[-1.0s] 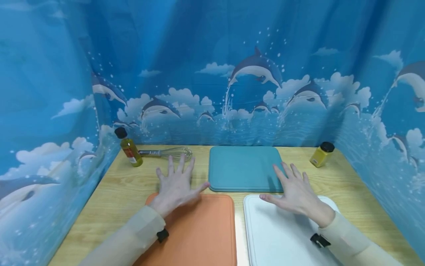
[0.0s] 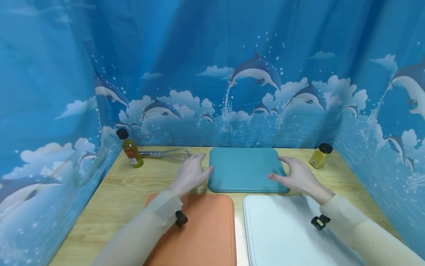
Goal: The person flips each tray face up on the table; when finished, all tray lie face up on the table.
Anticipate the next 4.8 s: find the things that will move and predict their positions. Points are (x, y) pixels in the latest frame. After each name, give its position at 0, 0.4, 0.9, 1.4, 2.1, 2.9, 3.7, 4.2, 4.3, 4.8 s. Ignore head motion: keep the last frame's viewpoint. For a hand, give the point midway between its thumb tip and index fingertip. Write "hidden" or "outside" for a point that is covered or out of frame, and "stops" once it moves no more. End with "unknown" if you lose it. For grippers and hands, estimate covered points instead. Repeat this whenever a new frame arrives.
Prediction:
teal tray: (246, 169) (246, 169) (247, 169) (246, 169) (246, 165) (243, 155) (241, 149) (247, 150) (248, 149) (253, 148)
left hand: (210, 159) (217, 160) (217, 161) (213, 159) (212, 149) (214, 128) (221, 110) (231, 105) (233, 104) (241, 103)
right hand: (273, 166) (277, 165) (277, 168) (276, 171) (276, 171) (268, 168) (262, 149) (250, 119) (248, 117) (241, 123)

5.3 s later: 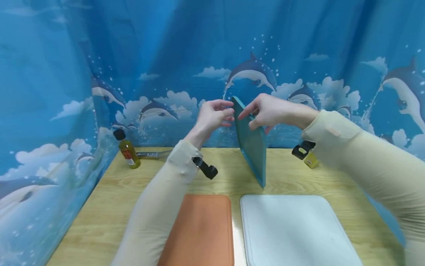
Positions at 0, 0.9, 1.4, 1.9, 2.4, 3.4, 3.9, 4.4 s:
teal tray: (251, 143) (261, 139) (256, 140) (255, 145) (252, 150) (246, 167) stops
left hand: (234, 107) (223, 153) (218, 156) (214, 156) (210, 155) (209, 163) (208, 165) (201, 165)
right hand: (243, 123) (283, 118) (283, 123) (285, 135) (284, 144) (275, 171) (275, 171) (253, 180)

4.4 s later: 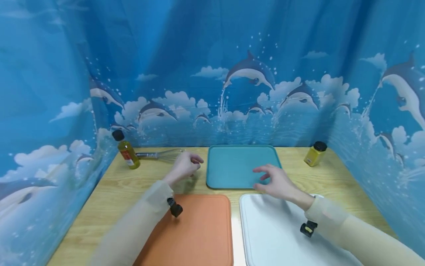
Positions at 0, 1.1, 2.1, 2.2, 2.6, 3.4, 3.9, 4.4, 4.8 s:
orange tray: (184, 233) (182, 231) (178, 228) (177, 227) (172, 224) (167, 220) (168, 217) (172, 215) (177, 211)
left hand: (200, 165) (148, 206) (141, 203) (140, 202) (134, 196) (127, 184) (132, 174) (140, 168) (149, 158)
right hand: (252, 179) (225, 219) (224, 223) (224, 223) (220, 223) (213, 221) (209, 218) stops

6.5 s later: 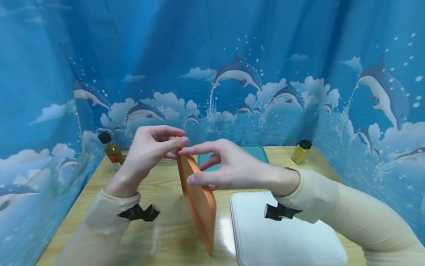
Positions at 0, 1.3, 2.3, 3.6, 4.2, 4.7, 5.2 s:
orange tray: (199, 198) (210, 183) (209, 167) (177, 209) (170, 222) stops
left hand: (186, 137) (189, 157) (166, 168) (136, 191) (131, 203) (130, 208) (130, 210)
right hand: (183, 165) (223, 148) (244, 146) (218, 206) (212, 222) stops

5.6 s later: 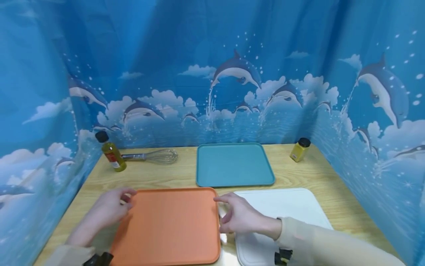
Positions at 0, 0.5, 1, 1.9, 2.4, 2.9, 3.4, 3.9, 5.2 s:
white tray: (283, 225) (283, 225) (283, 225) (283, 225) (282, 225) (281, 222) (279, 214) (278, 208) (286, 203)
left hand: (134, 200) (187, 192) (227, 200) (238, 207) (238, 205) (234, 197) (234, 185) (240, 173) (261, 155)
right hand: (216, 215) (236, 198) (275, 188) (306, 204) (304, 205) (304, 205) (301, 201) (300, 199) (292, 178)

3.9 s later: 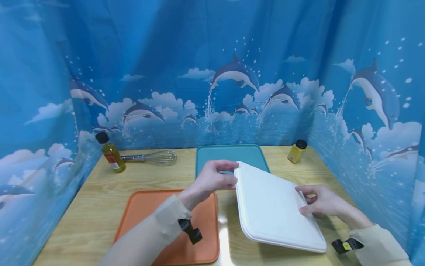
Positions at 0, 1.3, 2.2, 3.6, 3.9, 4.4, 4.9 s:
white tray: (276, 208) (284, 201) (292, 196) (312, 184) (318, 180) (333, 178) (328, 170)
left hand: (239, 173) (259, 155) (273, 146) (271, 180) (273, 192) (274, 194) (269, 189)
right hand: (297, 199) (289, 178) (269, 176) (304, 162) (321, 154) (355, 142) (355, 139)

